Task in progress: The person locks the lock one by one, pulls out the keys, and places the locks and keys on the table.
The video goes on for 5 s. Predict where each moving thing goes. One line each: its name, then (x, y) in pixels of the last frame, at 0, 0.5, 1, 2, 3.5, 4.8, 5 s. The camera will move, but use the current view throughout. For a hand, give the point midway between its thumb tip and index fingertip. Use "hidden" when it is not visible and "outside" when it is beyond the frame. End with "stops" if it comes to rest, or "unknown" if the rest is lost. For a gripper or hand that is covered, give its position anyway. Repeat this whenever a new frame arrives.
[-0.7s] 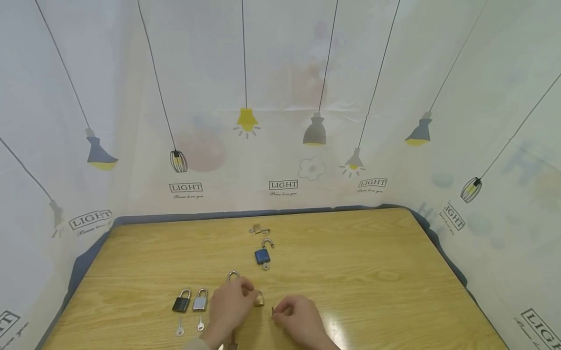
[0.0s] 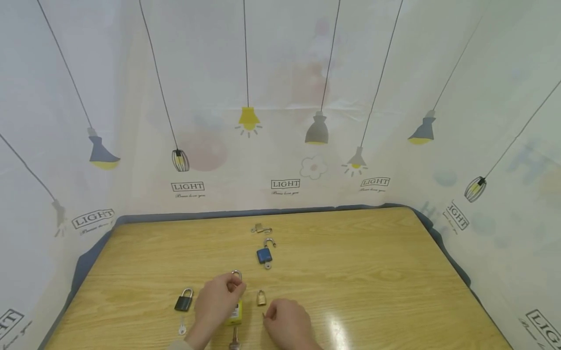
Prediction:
blue padlock: (264, 254) (264, 254) (264, 254) (265, 254) (269, 257) (274, 271) (277, 273)
round-headed silver key: (268, 265) (268, 265) (268, 265) (268, 266) (267, 269) (273, 288) (276, 290)
left hand: (248, 281) (248, 281) (250, 279) (265, 256) (270, 256) (278, 266) (282, 268)
right hand: (267, 314) (269, 315) (269, 310) (298, 290) (300, 292) (302, 253) (297, 246)

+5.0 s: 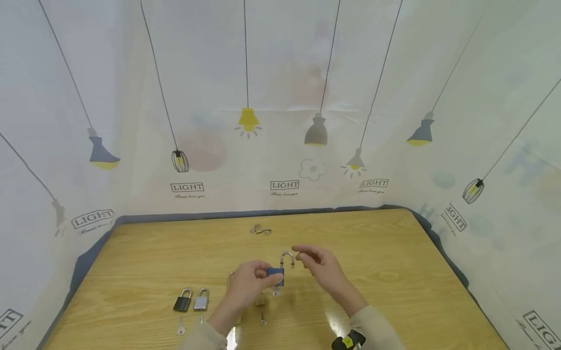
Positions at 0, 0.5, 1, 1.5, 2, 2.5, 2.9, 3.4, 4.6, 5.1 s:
blue padlock: (276, 274) (282, 277) (287, 278) (286, 281) (286, 281) (285, 282) (288, 283) (283, 275) stops
round-headed silver key: (275, 291) (281, 293) (284, 294) (284, 297) (286, 297) (285, 298) (288, 299) (285, 291) stops
left hand: (281, 268) (288, 271) (291, 273) (292, 278) (292, 278) (291, 279) (294, 280) (288, 272) stops
right hand: (296, 247) (292, 251) (288, 254) (285, 257) (285, 261) (284, 263) (288, 262) (297, 272) (285, 284) (285, 286)

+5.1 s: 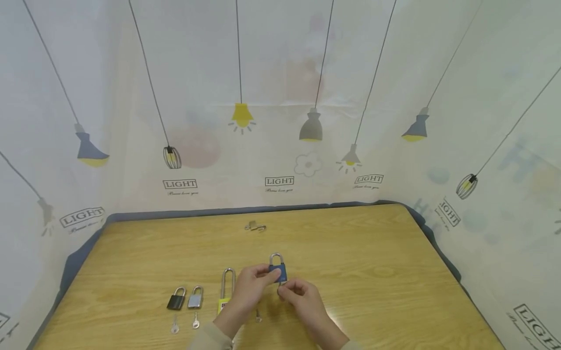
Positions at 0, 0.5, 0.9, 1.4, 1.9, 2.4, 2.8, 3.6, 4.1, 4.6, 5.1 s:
blue padlock: (278, 271) (277, 268) (276, 269) (274, 276) (274, 285) stops
round-headed silver key: (280, 287) (280, 286) (281, 295) (291, 303) (296, 303) (294, 305) (294, 306) (288, 307) (278, 306) stops
left hand: (282, 265) (280, 263) (277, 261) (277, 272) (276, 281) (276, 280) (274, 281) (273, 281) (263, 273) (256, 275) (254, 275)
right hand: (280, 283) (280, 286) (282, 294) (290, 301) (295, 299) (294, 303) (292, 303) (287, 305) (281, 307) stops

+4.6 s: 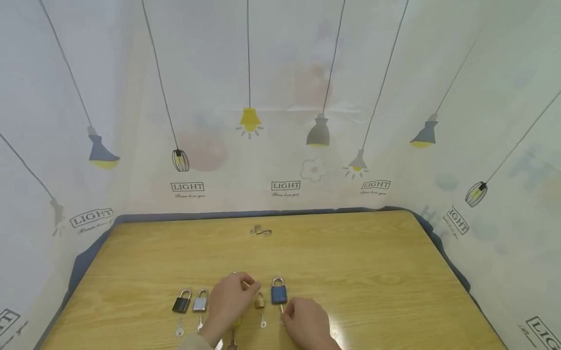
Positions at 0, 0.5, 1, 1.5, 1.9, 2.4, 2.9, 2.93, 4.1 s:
brass padlock with long shackle: (260, 229) (260, 229) (260, 229) (260, 229) (260, 229) (263, 230) (265, 240) stops
left hand: (261, 280) (259, 279) (261, 277) (257, 258) (256, 241) (260, 229) (264, 237) stops
right hand: (286, 311) (285, 311) (286, 310) (303, 293) (318, 288) (319, 290) (318, 291) (318, 291) (313, 287)

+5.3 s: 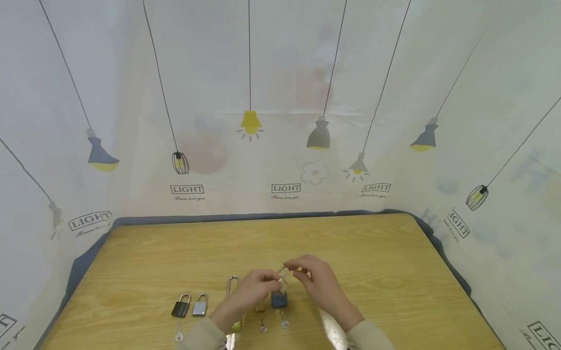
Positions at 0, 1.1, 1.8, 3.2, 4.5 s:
brass padlock with long shackle: (281, 277) (285, 285) (287, 283) (287, 278) (295, 278)
left hand: (286, 278) (290, 282) (290, 280) (291, 276) (297, 277)
right hand: (289, 264) (290, 270) (293, 271) (293, 270) (299, 272)

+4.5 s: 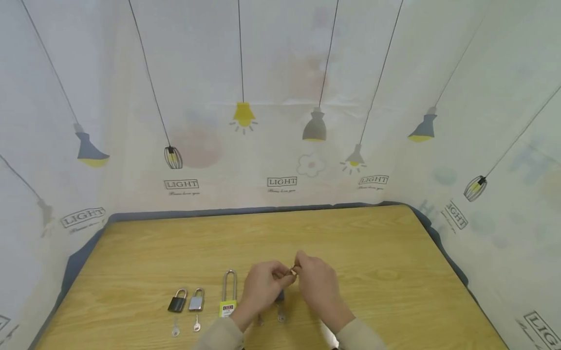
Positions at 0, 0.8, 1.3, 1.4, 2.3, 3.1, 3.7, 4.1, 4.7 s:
brass padlock with long shackle: (291, 272) (288, 269) (290, 272) (290, 272) (290, 271) (290, 271) (292, 272) (292, 273) (283, 261)
left hand: (294, 271) (292, 263) (293, 265) (293, 265) (292, 264) (291, 264) (292, 266) (293, 266) (283, 255)
right hand: (296, 266) (298, 272) (290, 279) (290, 279) (290, 278) (291, 279) (292, 280) (292, 280) (291, 287)

